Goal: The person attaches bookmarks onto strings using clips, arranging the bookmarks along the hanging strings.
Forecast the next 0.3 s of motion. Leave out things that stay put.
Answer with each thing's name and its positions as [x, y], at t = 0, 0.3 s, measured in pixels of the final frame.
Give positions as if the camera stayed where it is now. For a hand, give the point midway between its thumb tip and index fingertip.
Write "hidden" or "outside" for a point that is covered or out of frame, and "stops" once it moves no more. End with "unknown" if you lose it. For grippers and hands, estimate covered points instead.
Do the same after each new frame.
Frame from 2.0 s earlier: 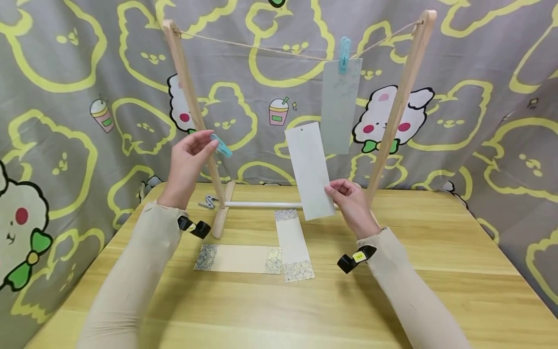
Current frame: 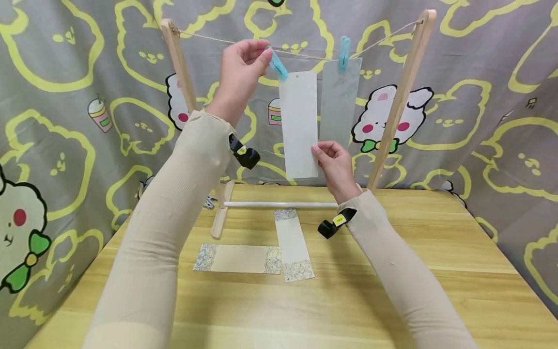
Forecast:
light blue clothespin: [278, 65] [282, 52]
left hand: [272, 45] [275, 30]

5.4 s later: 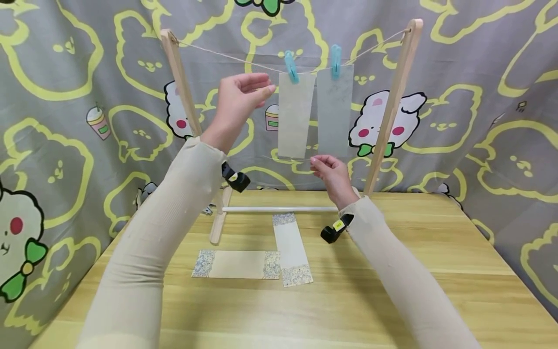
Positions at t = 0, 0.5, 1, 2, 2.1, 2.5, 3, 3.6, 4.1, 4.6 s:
left hand: [272, 78] [245, 124] [227, 163] [197, 201] [194, 202] [190, 203] [196, 203] [201, 206] [202, 208] [203, 211]
right hand: [313, 159] [311, 189] [306, 215] [303, 238] [302, 240] [299, 245] [297, 248] [297, 249] [294, 253] [299, 254]

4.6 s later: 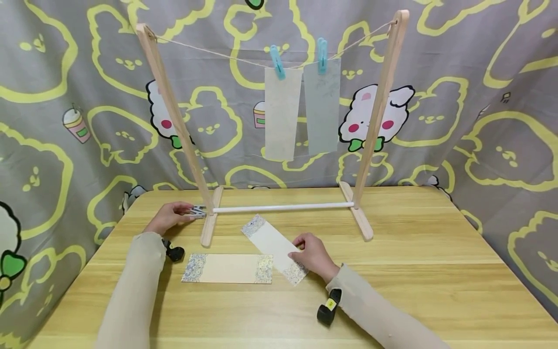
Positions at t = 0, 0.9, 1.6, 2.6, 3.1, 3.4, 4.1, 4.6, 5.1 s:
cream bookmark with patterned ends: [275, 249] [282, 226] [274, 211] [266, 182] [263, 163] [263, 153] [259, 131] [255, 118] [253, 115]
translucent gray clothespin: [198, 209] [197, 207] [209, 195] [223, 156] [225, 119] [226, 105] [232, 79] [237, 59] [239, 51]
left hand: [192, 213] [186, 204] [201, 190] [215, 145] [219, 109] [219, 91] [225, 56] [229, 35] [230, 25]
right hand: [292, 253] [300, 227] [294, 217] [286, 192] [283, 175] [283, 168] [277, 150] [273, 139] [269, 136]

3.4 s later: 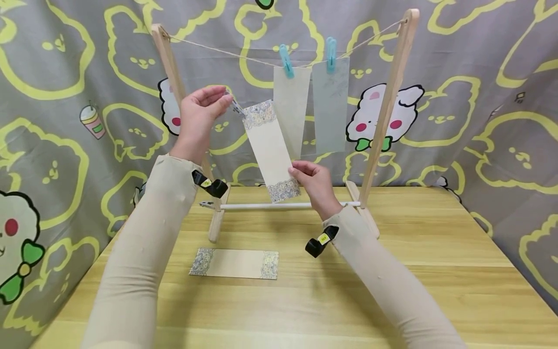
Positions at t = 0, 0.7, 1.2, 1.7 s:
cream bookmark with patterned ends: [270, 151] [267, 129] [264, 117] [261, 113]
translucent gray clothespin: [235, 103] [242, 78] [248, 58] [249, 51]
left hand: [229, 90] [235, 55] [240, 35] [240, 25]
right hand: [290, 166] [284, 148] [281, 138] [277, 134]

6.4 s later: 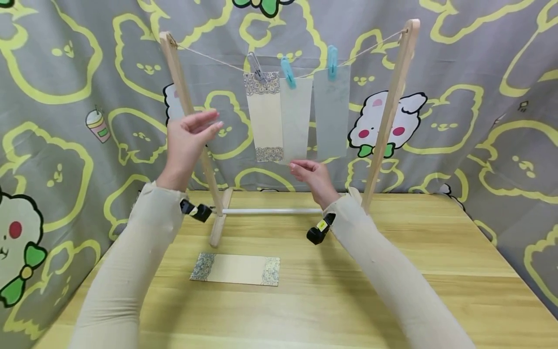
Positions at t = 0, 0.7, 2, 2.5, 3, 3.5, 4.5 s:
cream bookmark with patterned ends: [235, 269] [235, 269] [235, 269] [235, 269] [234, 269] [234, 269] [244, 260]
left hand: [219, 117] [199, 174] [202, 201] [211, 205] [214, 210] [215, 214] [207, 212]
right hand: [291, 164] [292, 210] [267, 258] [264, 267] [263, 273] [263, 272] [276, 256]

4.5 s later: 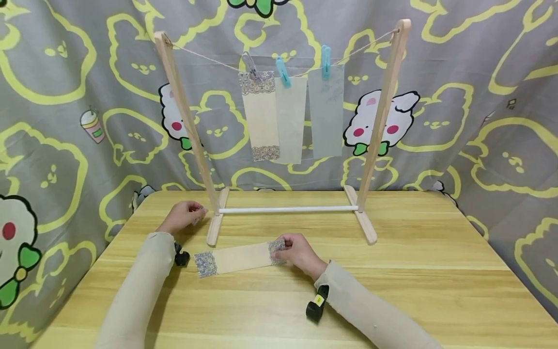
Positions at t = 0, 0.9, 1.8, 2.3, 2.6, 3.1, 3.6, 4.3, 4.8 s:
cream bookmark with patterned ends: [242, 258] [262, 219] [255, 178] [247, 160] [244, 146] [235, 133] [228, 124] [227, 117] [227, 115]
translucent gray clothespin: [200, 213] [187, 176] [198, 113] [204, 72] [206, 52] [209, 40] [213, 40] [218, 52] [220, 59]
left hand: [204, 211] [187, 166] [201, 102] [206, 58] [207, 37] [210, 22] [215, 23] [220, 34] [221, 42]
right hand: [273, 254] [273, 197] [263, 155] [259, 137] [254, 120] [240, 98] [235, 87] [236, 83] [238, 79]

